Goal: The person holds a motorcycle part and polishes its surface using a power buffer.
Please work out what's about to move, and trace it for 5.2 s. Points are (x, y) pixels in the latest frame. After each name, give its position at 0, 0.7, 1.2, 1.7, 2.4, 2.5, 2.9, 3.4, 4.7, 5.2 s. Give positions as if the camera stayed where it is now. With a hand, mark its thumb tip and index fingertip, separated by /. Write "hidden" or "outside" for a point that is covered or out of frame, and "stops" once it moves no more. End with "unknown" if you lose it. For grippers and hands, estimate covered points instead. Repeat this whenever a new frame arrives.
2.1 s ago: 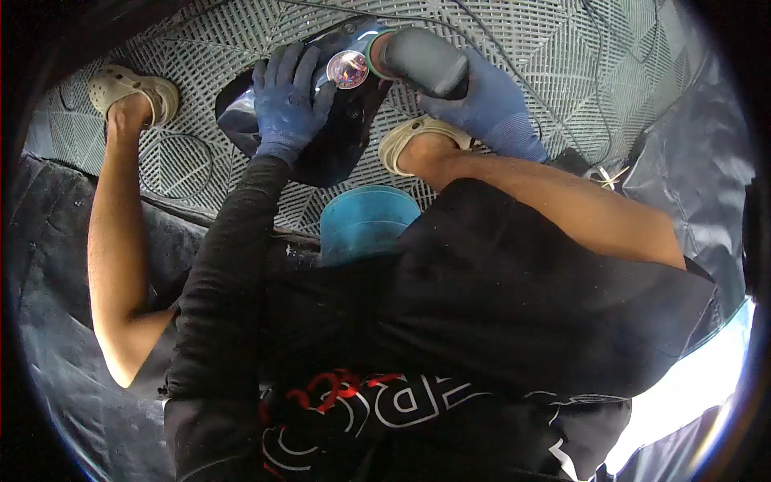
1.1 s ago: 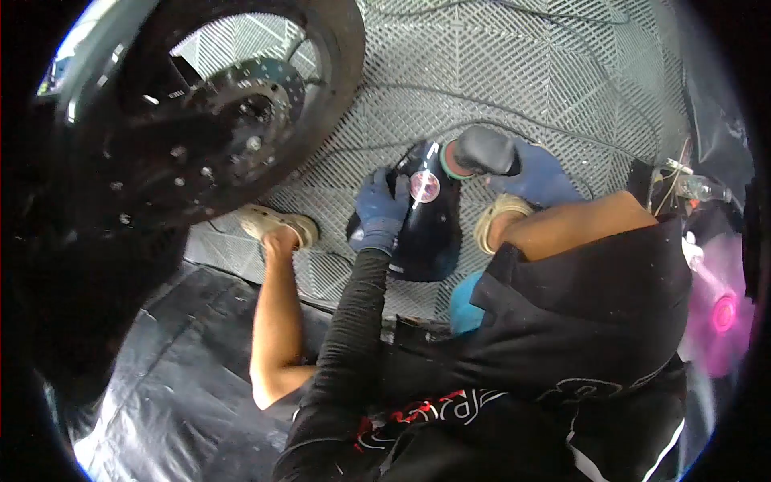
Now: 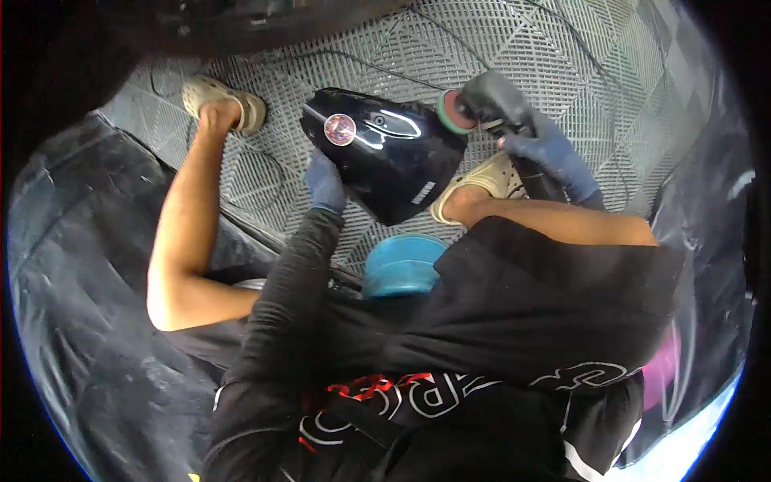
black Yamaha motorcycle fairing: (385, 152) (377, 159) (369, 156) (366, 163) (372, 169) (368, 169) (370, 169) (369, 169) (361, 178) (364, 178)
power buffer with green pad: (496, 106) (442, 131) (401, 102) (365, 109) (349, 111) (347, 112) (356, 110) (365, 122) (362, 138) (355, 134)
left hand: (325, 151)/(328, 155) (301, 117)/(281, 114) (300, 118)/(282, 114) (299, 124)/(291, 123) (303, 135)/(296, 134) stops
right hand: (503, 136)/(500, 111) (450, 164)/(462, 121) (415, 130)/(419, 89) (377, 140)/(384, 96) (360, 141)/(366, 98) (364, 139)/(361, 100) (371, 136)/(369, 97) (378, 150)/(377, 102) (380, 168)/(378, 119) (377, 170)/(375, 123)

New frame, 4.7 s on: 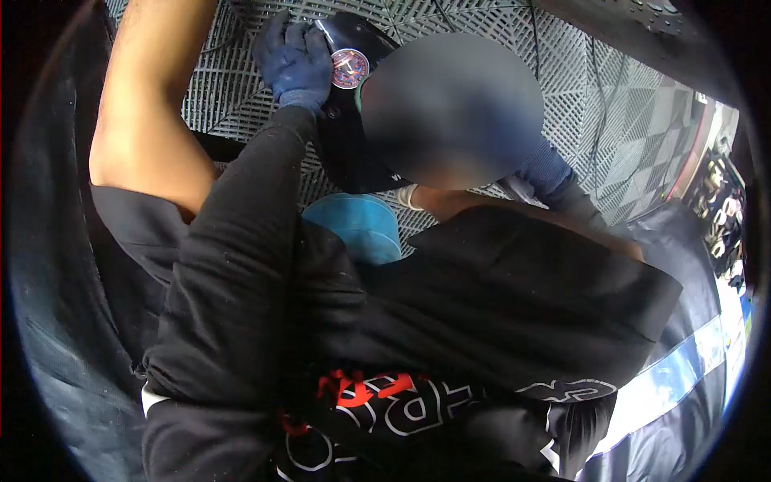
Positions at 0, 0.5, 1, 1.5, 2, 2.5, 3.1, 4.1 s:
power buffer with green pad: (422, 90) (416, 81) (422, 88) (424, 83) (442, 73) (434, 67) (422, 59) (402, 48)
right hand: (432, 143)/(448, 83) (426, 142)/(442, 84) (437, 139)/(446, 87) (439, 137)/(455, 83) (454, 125)/(467, 79) (442, 112)/(455, 65) (435, 103)/(445, 59) (426, 92)/(429, 44)

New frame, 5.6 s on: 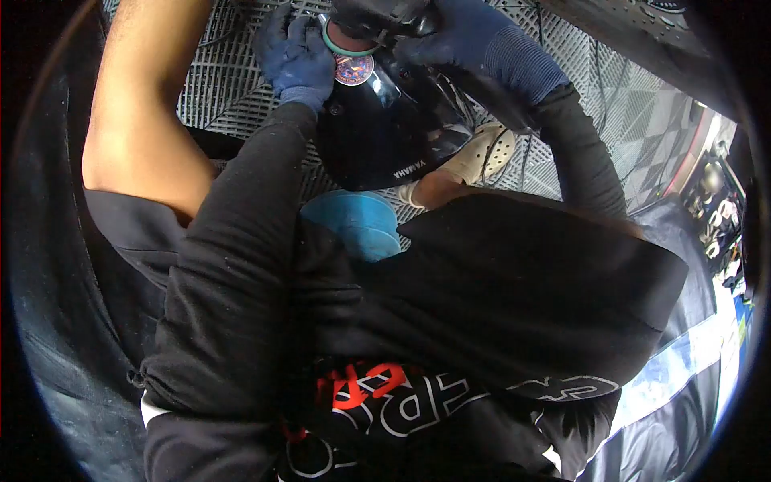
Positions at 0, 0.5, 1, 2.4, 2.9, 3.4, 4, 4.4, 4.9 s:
power buffer with green pad: (385, 17) (387, 15) (389, 19) (360, 14) (360, 18) (351, 15) (368, 26) (452, 60) (460, 66)
right hand: (393, 42)/(400, 0) (397, 49)/(409, 14) (410, 62)/(424, 19) (390, 32)/(394, 7) (386, 33)/(396, 1) (385, 39)/(387, 9) (396, 46)/(411, 1) (453, 100)/(464, 62) (417, 50)/(425, 17)

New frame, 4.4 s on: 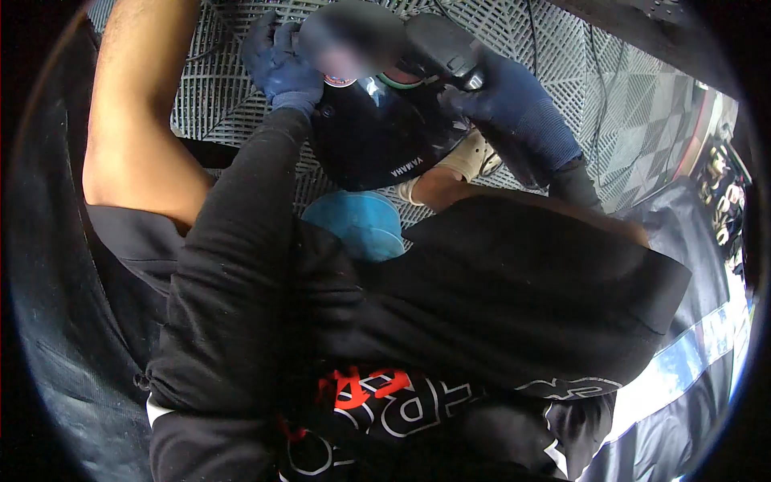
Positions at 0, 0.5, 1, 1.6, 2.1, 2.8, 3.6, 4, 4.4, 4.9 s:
power buffer with green pad: (438, 53) (447, 58) (455, 63) (440, 71) (385, 50) hidden hidden hidden hidden hidden
right hand: (442, 93)/(452, 54) (397, 45)/(405, 11) (452, 83)/(447, 51) (463, 119)/(462, 76) (415, 95)/(427, 50) (440, 107)/(464, 66) (436, 110)/(461, 71) (437, 104)/(460, 63) (450, 124)/(474, 86) (454, 124)/(475, 85)

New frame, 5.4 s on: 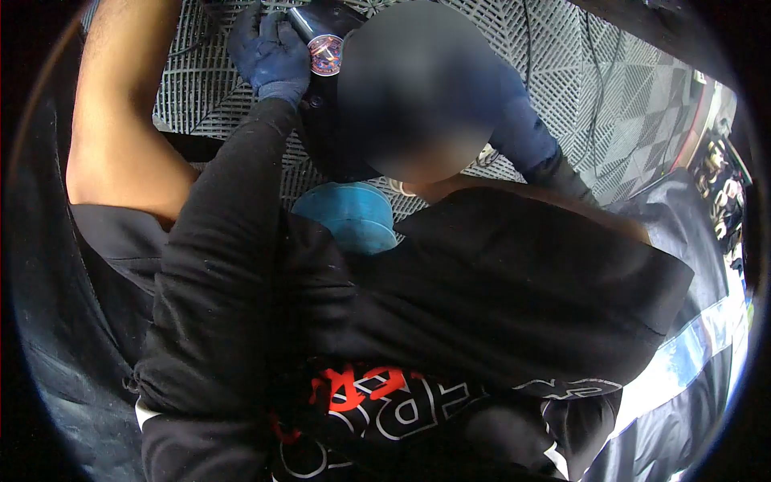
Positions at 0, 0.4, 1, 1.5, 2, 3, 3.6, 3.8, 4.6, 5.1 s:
power buffer with green pad: hidden hidden hidden hidden (460, 101) (443, 74) (378, 6) (391, 6) (444, 63) (470, 91)
right hand: (413, 99)/(437, 56) (443, 118)/(459, 77) (448, 79)/(469, 40) (448, 109)/(471, 68) (457, 125)/(484, 89) (450, 109)/(467, 68) (420, 30)/(418, 13) (423, 37)/(418, 18) (450, 99)/(459, 57) (470, 121)/(491, 87)

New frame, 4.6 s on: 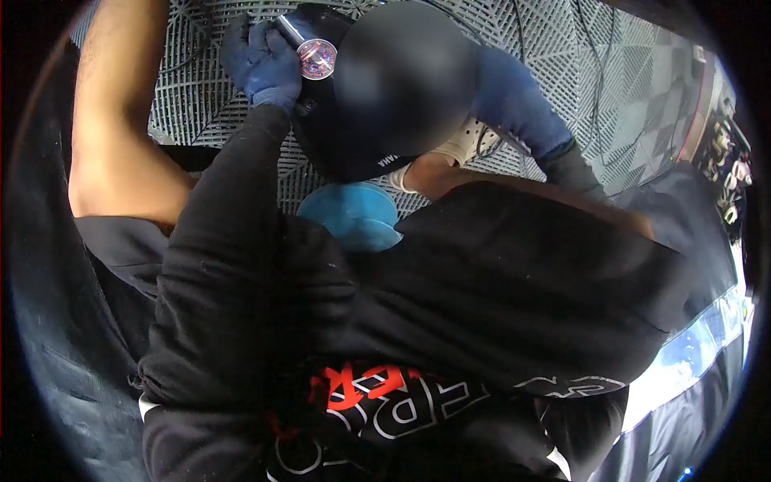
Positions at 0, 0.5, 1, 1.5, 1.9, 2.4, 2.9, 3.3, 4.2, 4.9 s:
power buffer with green pad: (431, 58) (461, 84) (342, 9) (491, 83) (440, 46) (452, 98) (368, 6) (436, 64) (461, 59) (479, 73)
right hand: (440, 93)/(446, 50) (464, 115)/(483, 78) (362, 37)/(372, 4) (494, 119)/(493, 96) (440, 74)/(443, 45) (454, 126)/(476, 90) (392, 52)/(415, 12) (446, 108)/(460, 68) (466, 100)/(470, 69) (486, 107)/(486, 85)

